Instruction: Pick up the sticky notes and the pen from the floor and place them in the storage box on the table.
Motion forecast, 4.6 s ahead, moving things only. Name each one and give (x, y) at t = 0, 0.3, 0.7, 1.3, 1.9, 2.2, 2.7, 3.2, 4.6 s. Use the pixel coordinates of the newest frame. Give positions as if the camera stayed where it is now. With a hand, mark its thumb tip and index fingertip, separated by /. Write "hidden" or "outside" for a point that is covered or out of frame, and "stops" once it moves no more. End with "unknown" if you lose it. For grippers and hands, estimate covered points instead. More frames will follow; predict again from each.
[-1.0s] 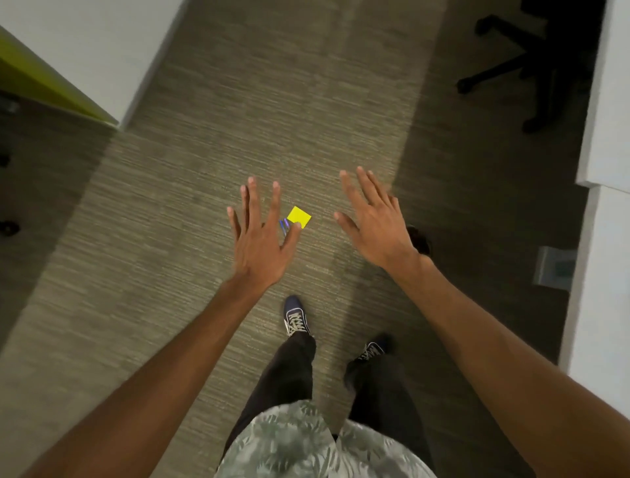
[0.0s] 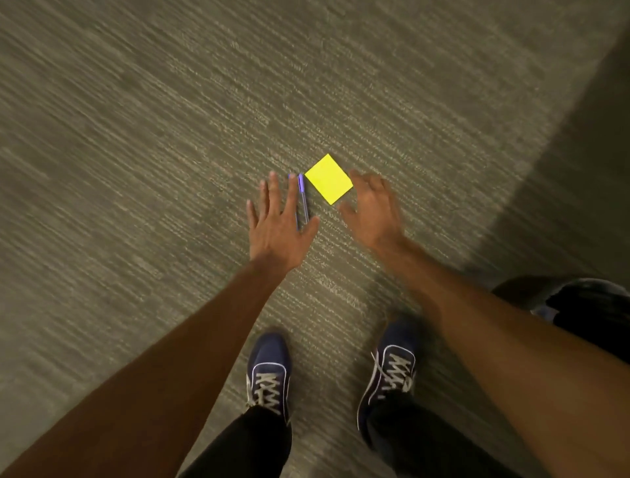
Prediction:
yellow sticky notes: (329, 178) (329, 178) (326, 179) (335, 179) (393, 151) (572, 67) hidden hidden hidden
pair of blue and purple pens: (303, 198) (303, 198) (300, 191) (301, 191) (339, 147) hidden hidden hidden hidden
left hand: (316, 214)/(289, 174) (317, 210)/(291, 175) (313, 209)/(280, 187) (300, 214)/(281, 190) (328, 175)/(343, 162) (397, 133)/(429, 91) unknown
right hand: (343, 203)/(355, 172) (337, 194)/(349, 174) (330, 195)/(349, 172) (342, 191)/(350, 186) (404, 163)/(413, 159) (619, 87)/(615, 82) unknown

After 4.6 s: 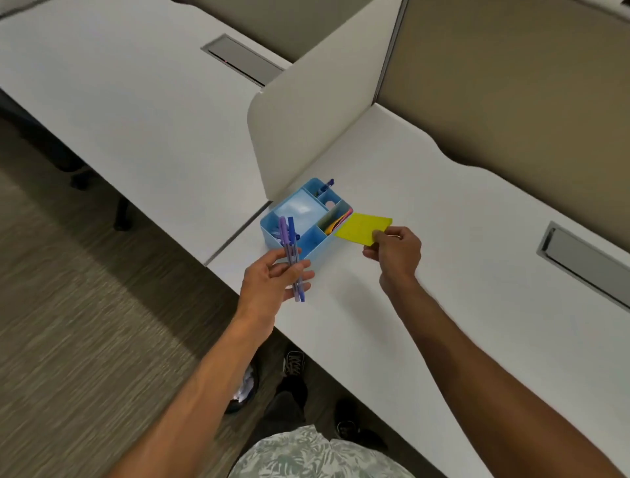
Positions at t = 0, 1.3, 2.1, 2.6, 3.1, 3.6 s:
yellow sticky notes: (363, 229) hidden (330, 216) stops
pair of blue and purple pens: (293, 259) (297, 234) (316, 196) (325, 177) (322, 184) (321, 181)
left hand: (300, 268)/(298, 252) (301, 239)/(301, 230) (295, 222)/(288, 212) (285, 234)/(282, 223) (286, 234)/(283, 223) (308, 220)/(293, 194)
right hand: (376, 236)/(381, 234) (318, 206)/(322, 206) (339, 182)/(341, 177) (341, 170)/(339, 169) (333, 188)/(331, 180) (343, 185)/(343, 175)

